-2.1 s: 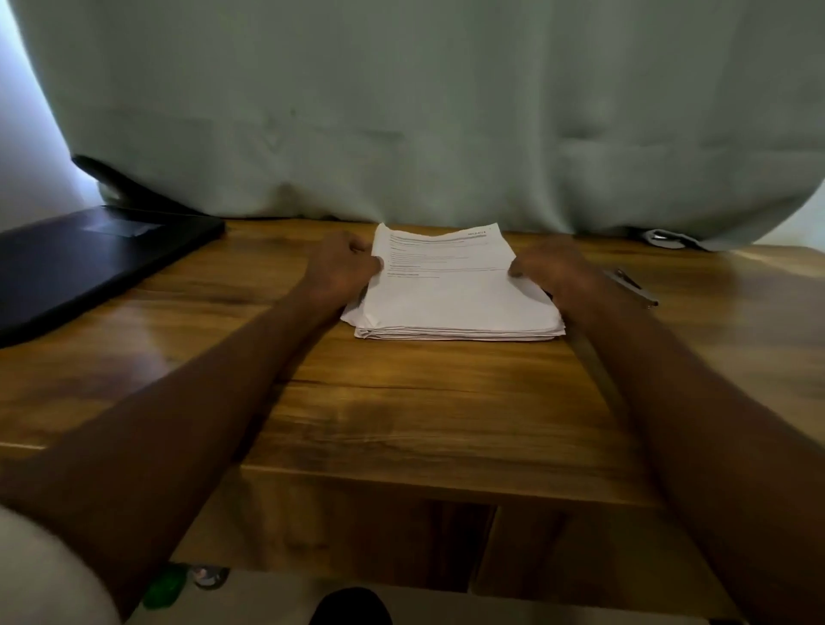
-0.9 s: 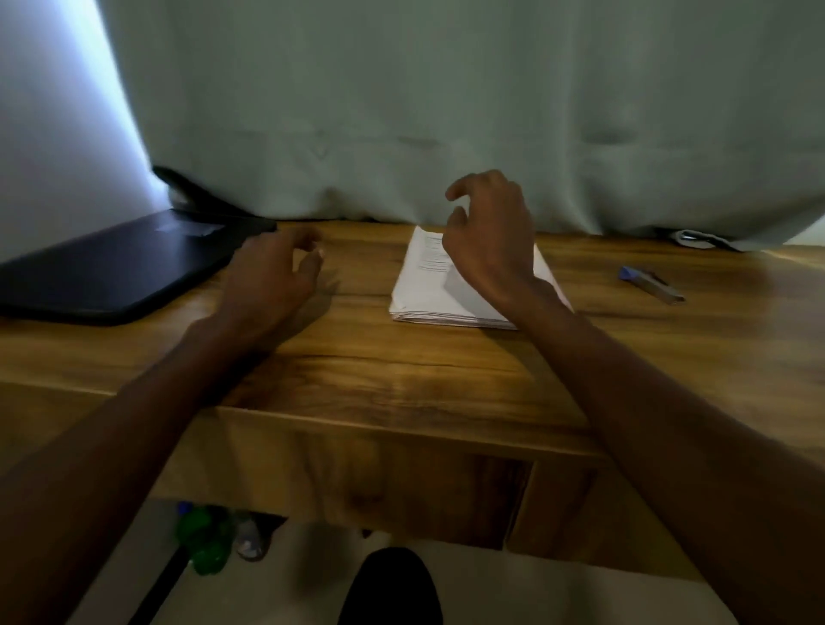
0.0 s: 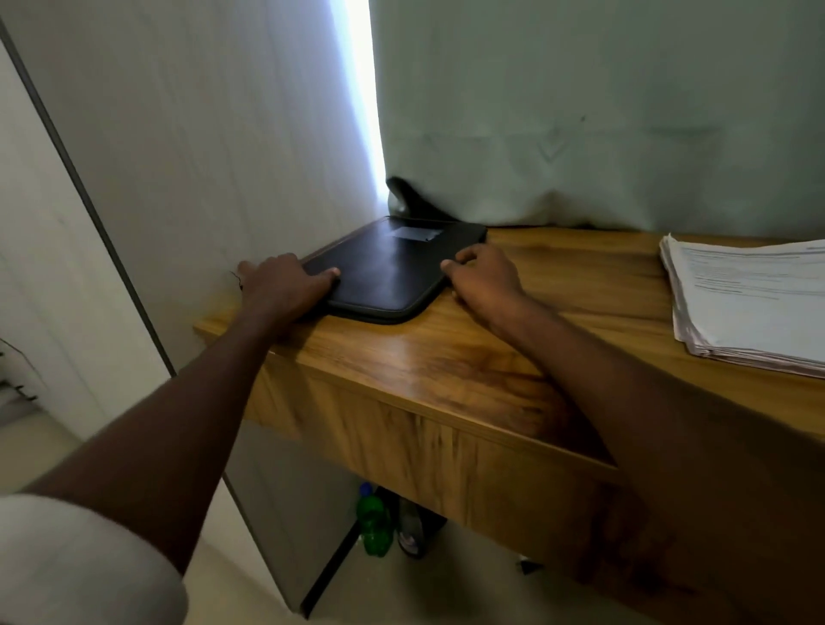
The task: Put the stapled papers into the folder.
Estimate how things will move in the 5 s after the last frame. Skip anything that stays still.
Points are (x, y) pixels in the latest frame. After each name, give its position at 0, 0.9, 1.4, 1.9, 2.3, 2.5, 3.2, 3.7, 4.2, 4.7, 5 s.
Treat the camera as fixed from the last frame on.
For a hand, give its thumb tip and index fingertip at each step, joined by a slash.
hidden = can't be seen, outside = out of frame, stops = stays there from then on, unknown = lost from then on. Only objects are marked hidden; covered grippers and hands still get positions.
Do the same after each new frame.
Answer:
black zip folder with plastic sleeves: (387, 267) (530, 270) (441, 280) (416, 299) (417, 329) stops
stapled papers with grey header: (761, 303) (761, 303) (761, 303) (761, 303) (761, 303) (761, 303) (761, 303) (811, 303) (802, 304) (802, 213) (792, 181)
left hand: (337, 265)/(301, 282) (472, 297)/(451, 301) (387, 247)/(397, 263) (337, 301)/(331, 319) (355, 281)/(302, 244) (503, 274)/(471, 263) (690, 236)/(640, 263) (678, 259)/(658, 268) (706, 248)/(663, 254) (673, 164)/(668, 167) (669, 199)/(667, 199)
right hand: (439, 259)/(451, 259) (650, 212)/(668, 176) (460, 217)/(453, 196) (471, 324)/(484, 309) (491, 324)/(500, 309) (525, 281)/(541, 265) outside outside outside outside (818, 179)/(793, 185)

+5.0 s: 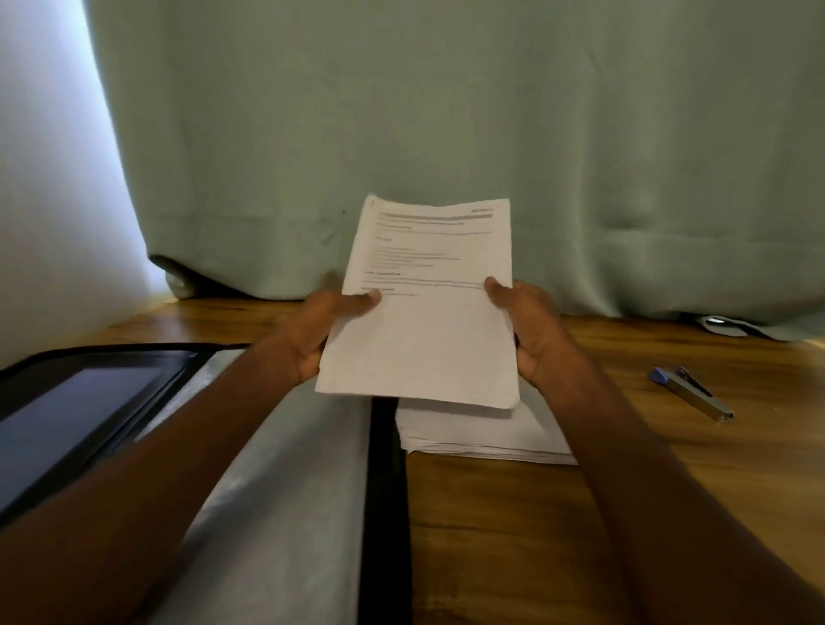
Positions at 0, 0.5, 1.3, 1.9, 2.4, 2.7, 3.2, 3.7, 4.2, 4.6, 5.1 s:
stapled papers with grey header: (428, 303) (389, 256) (397, 213) (329, 199) (313, 251) (323, 273) (322, 276) (314, 278) (319, 290) (323, 309) (332, 334)
left hand: (380, 299)/(389, 295) (257, 330)/(254, 347) (250, 353)/(252, 354) (259, 342)/(265, 342) (258, 338)/(260, 337) (245, 340)/(244, 340) (223, 338)/(232, 341) (216, 335)/(225, 340) (248, 335)/(236, 346) (260, 343)/(250, 349) (256, 343)/(255, 345)
right hand: (482, 283)/(475, 284) (387, 290)/(396, 283) (349, 262)/(364, 254) (320, 258)/(318, 233) (317, 293)/(317, 279) (332, 309)/(324, 295) (335, 309)/(322, 294) (325, 310)/(310, 296) (322, 322)/(308, 308) (310, 313)/(312, 313) (335, 316)/(325, 308)

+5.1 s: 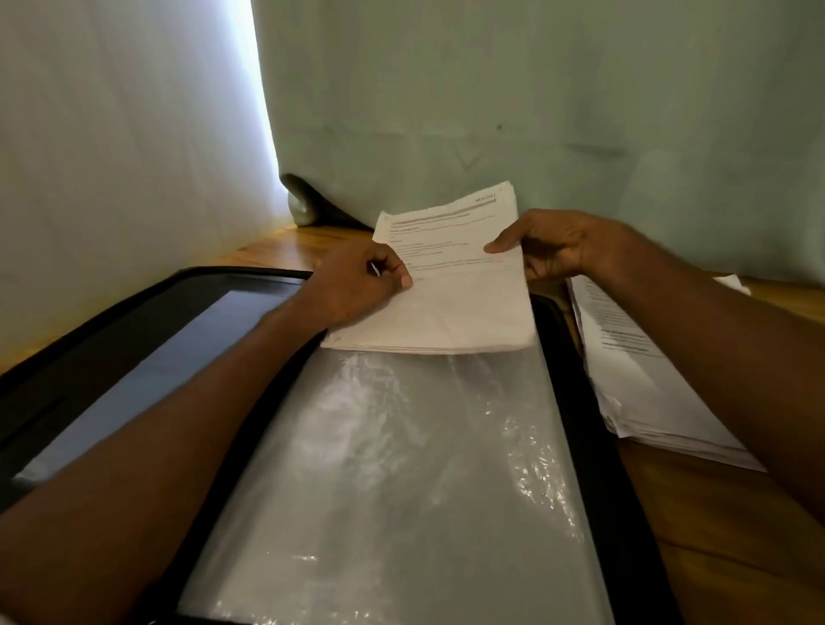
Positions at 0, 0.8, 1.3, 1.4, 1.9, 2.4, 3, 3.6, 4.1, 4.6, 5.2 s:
stapled papers with grey header: (445, 277) (415, 380) (420, 426) (417, 416) (389, 361) (217, 333) stops
stapled papers with grey header: (651, 380) (651, 380) (651, 380) (651, 380) (651, 380) (651, 380) (651, 380) (713, 367) (794, 275) outside (774, 173)
left hand: (404, 281)/(402, 284) (403, 276)/(400, 278) (397, 268)/(399, 270) (389, 259)/(389, 262) (368, 203)/(352, 202) outside (577, 431)/(517, 357) (615, 312)/(597, 308) (658, 231)/(651, 222) (703, 254)/(699, 216) (539, 214)/(534, 239)
right hand: (490, 258)/(471, 247) (469, 264)/(461, 271) (450, 280)/(459, 289) (453, 263)/(470, 267) (464, 225)/(460, 207) (139, 193)/(140, 186) (609, 294)/(590, 300) (780, 348)/(797, 352) (819, 281)/(811, 269) outside (741, 231)/(754, 204)

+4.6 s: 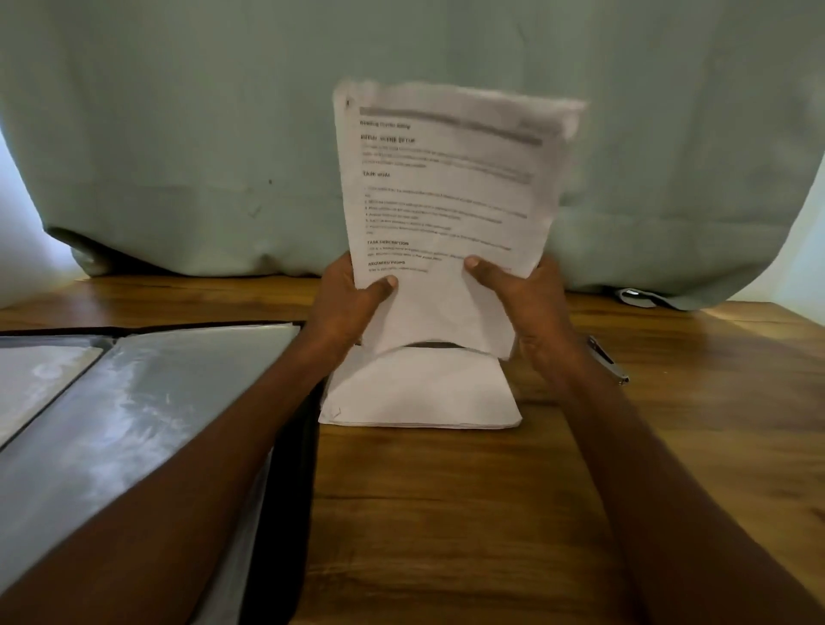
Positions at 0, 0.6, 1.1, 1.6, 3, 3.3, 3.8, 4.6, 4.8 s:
stapled papers with grey header: (449, 219) (395, 225) (298, 220) (234, 192) (201, 249) (201, 263) (188, 293) (179, 350) (171, 365)
left hand: (392, 279)/(389, 252) (260, 259)/(262, 278) (178, 336)/(174, 338) (190, 328)/(185, 326) (112, 343)/(147, 324) (100, 333)/(123, 320) (109, 322)/(122, 320) (133, 324)/(126, 330) (132, 320)/(126, 328)
right hand: (468, 260)/(485, 240) (406, 262)/(417, 242) (301, 244)/(303, 257) (255, 231)/(273, 233) (245, 275)/(254, 264) (250, 288)/(253, 278) (249, 309)/(246, 295) (252, 305)/(255, 296) (243, 280)/(250, 281)

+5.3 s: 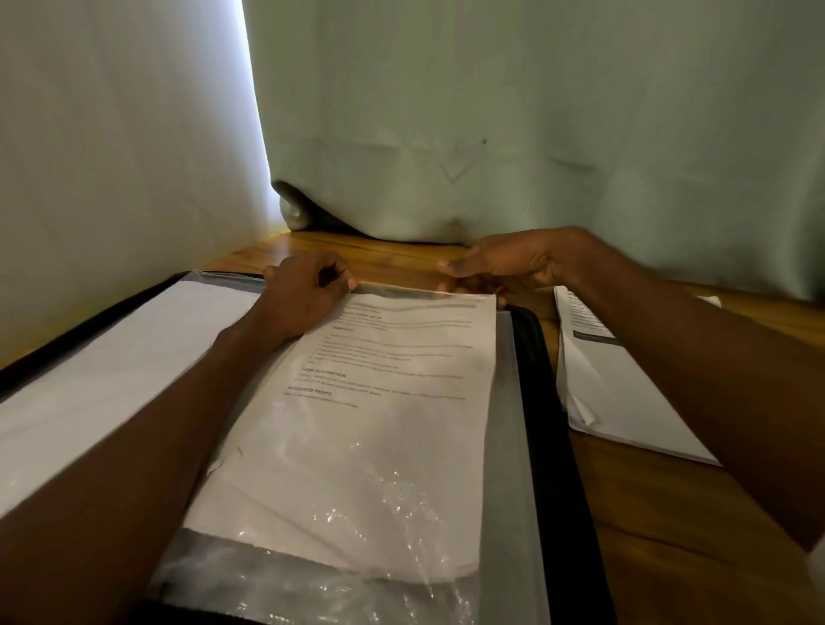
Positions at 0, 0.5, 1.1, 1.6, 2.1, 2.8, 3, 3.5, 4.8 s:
stapled papers with grey header: (374, 419) (372, 418) (378, 425) (377, 394) (311, 359) (236, 316) stops
stapled papers with black bands: (625, 380) (625, 380) (625, 380) (625, 380) (625, 380) (625, 380) (625, 380) (653, 369) (689, 300)
left hand: (350, 275)/(350, 282) (343, 273)/(340, 284) (345, 266)/(335, 281) (344, 253)/(335, 259) (267, 267)/(261, 264) (189, 342)/(177, 316) (336, 308)/(327, 312) (629, 315)/(581, 308) (606, 245)/(599, 236)
right hand: (440, 270)/(441, 298) (457, 301)/(451, 296) (438, 307)/(448, 310) (437, 249)/(438, 230) (319, 156)/(317, 151) (225, 349)/(216, 325) (391, 299)/(370, 285) (769, 334)/(774, 338) (776, 298)/(773, 296)

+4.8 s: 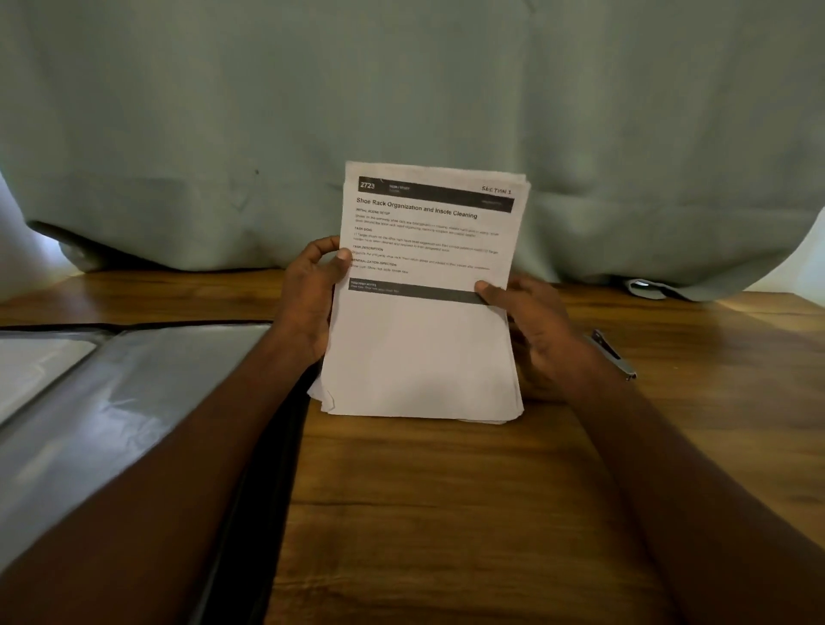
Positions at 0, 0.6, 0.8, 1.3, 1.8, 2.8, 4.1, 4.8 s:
stapled papers with black bands: (425, 294) (431, 252) (459, 212) (492, 352) (282, 290) (187, 174) (166, 258) (135, 279)
left hand: (349, 256)/(350, 249) (380, 256)/(379, 240) (410, 254)/(404, 233) (400, 394)/(361, 356) (258, 289)/(283, 318) (183, 323)/(185, 323) (132, 326)/(142, 321) (126, 318)/(128, 317)
right hand: (475, 284)/(486, 283) (469, 281)/(471, 266) (492, 250)/(502, 233) (499, 401)/(537, 398) (416, 336)/(435, 310) (248, 222)/(257, 218) (252, 293)/(242, 271) (232, 305)/(231, 286)

